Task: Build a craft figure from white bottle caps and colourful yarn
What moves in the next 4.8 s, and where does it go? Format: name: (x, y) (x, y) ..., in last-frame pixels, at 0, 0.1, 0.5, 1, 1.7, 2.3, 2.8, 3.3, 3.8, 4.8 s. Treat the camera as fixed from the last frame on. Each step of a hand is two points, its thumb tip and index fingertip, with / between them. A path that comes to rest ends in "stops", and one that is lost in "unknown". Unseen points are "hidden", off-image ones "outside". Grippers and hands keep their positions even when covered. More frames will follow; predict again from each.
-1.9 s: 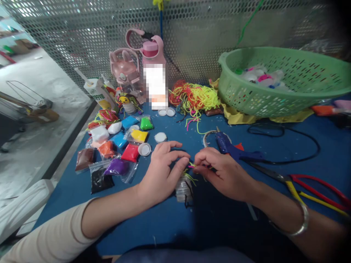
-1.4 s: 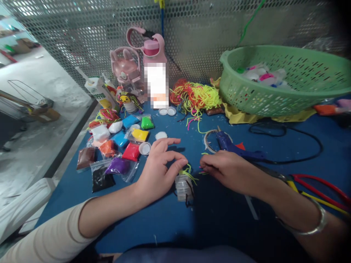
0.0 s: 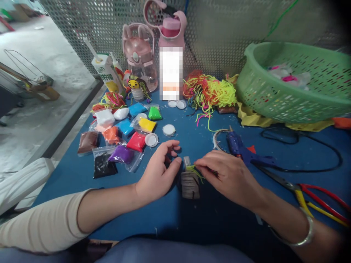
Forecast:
blue hot glue gun: (240, 150) (240, 150) (240, 150) (240, 150) (240, 150) (239, 150) (247, 140) (280, 134) (241, 153) (235, 154)
left hand: (178, 158)/(179, 144) (180, 159)/(180, 144) (187, 165)/(183, 146) (186, 164)/(184, 146) (181, 156)/(182, 145) (208, 147)/(213, 148) (211, 144)/(220, 146) (184, 142)/(192, 138) (184, 199)/(189, 178) (181, 192)/(189, 178)
right hand: (200, 165)/(196, 170) (199, 166)/(196, 171) (198, 167)/(195, 172) (198, 165)/(190, 163) (193, 161)/(189, 168) (258, 160)/(244, 151) (260, 148)/(247, 136) (270, 149)/(254, 148) (245, 164)/(245, 173) (237, 161)/(236, 169)

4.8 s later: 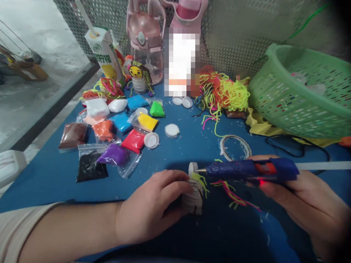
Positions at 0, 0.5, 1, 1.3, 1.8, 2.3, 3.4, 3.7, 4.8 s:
blue hot glue gun: (253, 170) (259, 172) (255, 168) (252, 167) (247, 161) (291, 154) (264, 151) stops
bunch of pink and yellow yarn pieces: (231, 194) (231, 194) (231, 194) (231, 194) (231, 194) (231, 194) (223, 168) (231, 162) (225, 161)
left hand: (184, 208)/(194, 192) (185, 207)/(195, 191) (183, 207)/(195, 191) (182, 207)/(195, 191) (182, 208)/(195, 193) (184, 210)/(192, 190) (197, 180)/(202, 178) (227, 166)/(222, 163) (219, 157)/(219, 163)
right hand: (253, 178)/(248, 185) (257, 181)/(244, 169) (254, 178)/(243, 171) (253, 177)/(242, 171) (256, 171)/(251, 180) (291, 173)/(283, 146) (236, 171)/(241, 182) (235, 159)/(238, 172) (236, 163)/(239, 173)

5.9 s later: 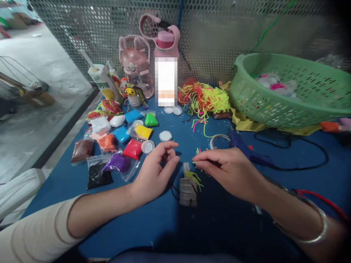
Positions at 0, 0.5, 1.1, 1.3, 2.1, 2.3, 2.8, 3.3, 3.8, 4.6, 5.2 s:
left hand: (176, 158)/(179, 148) (181, 170)/(185, 166) (178, 170)/(182, 166) (171, 169)/(181, 167) (175, 177)/(187, 173) (176, 176)/(188, 171) (177, 178)/(189, 172) (178, 179)/(188, 174) (179, 188)/(181, 188) (171, 163)/(174, 158) (169, 158)/(171, 154)
right hand: (198, 161)/(192, 161) (198, 170)/(196, 173) (200, 170)/(196, 173) (199, 169)/(196, 173) (195, 170)/(193, 173) (196, 169)/(192, 173) (195, 170)/(193, 173) (195, 171)/(193, 174) (201, 176)/(195, 176) (211, 150)/(205, 148) (202, 152)/(199, 157)

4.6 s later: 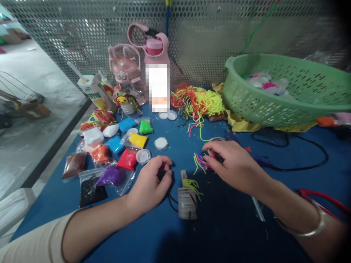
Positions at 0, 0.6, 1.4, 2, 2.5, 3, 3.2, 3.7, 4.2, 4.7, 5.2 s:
short neon yellow yarn strand: hidden hidden hidden hidden hidden (198, 172) (198, 173) (194, 185) (188, 179) (189, 182) (190, 182)
left hand: (169, 172)/(171, 167) (166, 167)/(168, 162) (172, 166)/(176, 162) (179, 160)/(179, 163) (194, 162)/(188, 170) (193, 175)/(191, 174) (195, 177)/(193, 175) (192, 189)/(192, 187) (167, 173)/(177, 169) (171, 181)/(184, 179) (173, 186)/(186, 182)
right hand: (209, 156)/(203, 155) (199, 159)/(197, 164) (202, 159)/(194, 152) (196, 163)/(190, 164) (197, 163)/(192, 164) (214, 161)/(208, 148) (225, 160)/(210, 146) (196, 181)/(191, 184) (197, 176)/(195, 184) stops

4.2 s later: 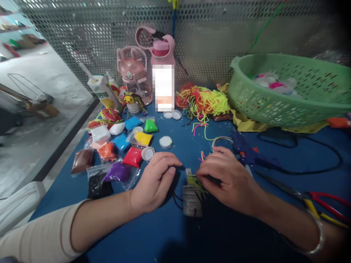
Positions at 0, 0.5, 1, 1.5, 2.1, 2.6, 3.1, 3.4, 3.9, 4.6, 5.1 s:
left hand: (172, 169)/(182, 166) (176, 177)/(190, 175) (178, 182)/(191, 179) (179, 182)/(191, 179) (179, 185)/(190, 180) (174, 176)/(175, 174) (175, 181)/(180, 174) (172, 164)/(169, 151) (185, 175)/(177, 149) (186, 175)/(178, 150) (177, 164)/(172, 163)
right hand: (202, 173)/(200, 181) (201, 174)/(200, 181) (200, 175)/(199, 181) (200, 175)/(199, 182) (202, 183)/(201, 188) (216, 165)/(212, 166) (200, 182)/(193, 182) (198, 181)/(192, 182) (201, 184)/(193, 184) (215, 184)/(209, 192) (218, 173)/(227, 171)

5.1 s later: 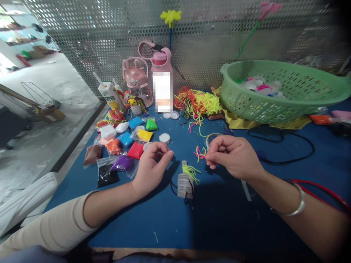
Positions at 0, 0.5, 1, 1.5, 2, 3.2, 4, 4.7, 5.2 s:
left hand: (172, 153)/(169, 153) (176, 155)/(174, 160) (168, 145)/(167, 151) (164, 148)/(167, 147) (189, 146)/(193, 147) (168, 144)/(176, 148) (169, 122)/(185, 136) (158, 155)/(157, 146) (161, 176)/(166, 166)
right hand: (203, 155)/(212, 155) (203, 151)/(210, 153) (210, 140)/(206, 140) (203, 149)/(197, 150) (197, 159)/(189, 147) (203, 155)/(195, 155) (183, 158)/(177, 128) (217, 136)/(213, 116) (209, 158)/(195, 155)

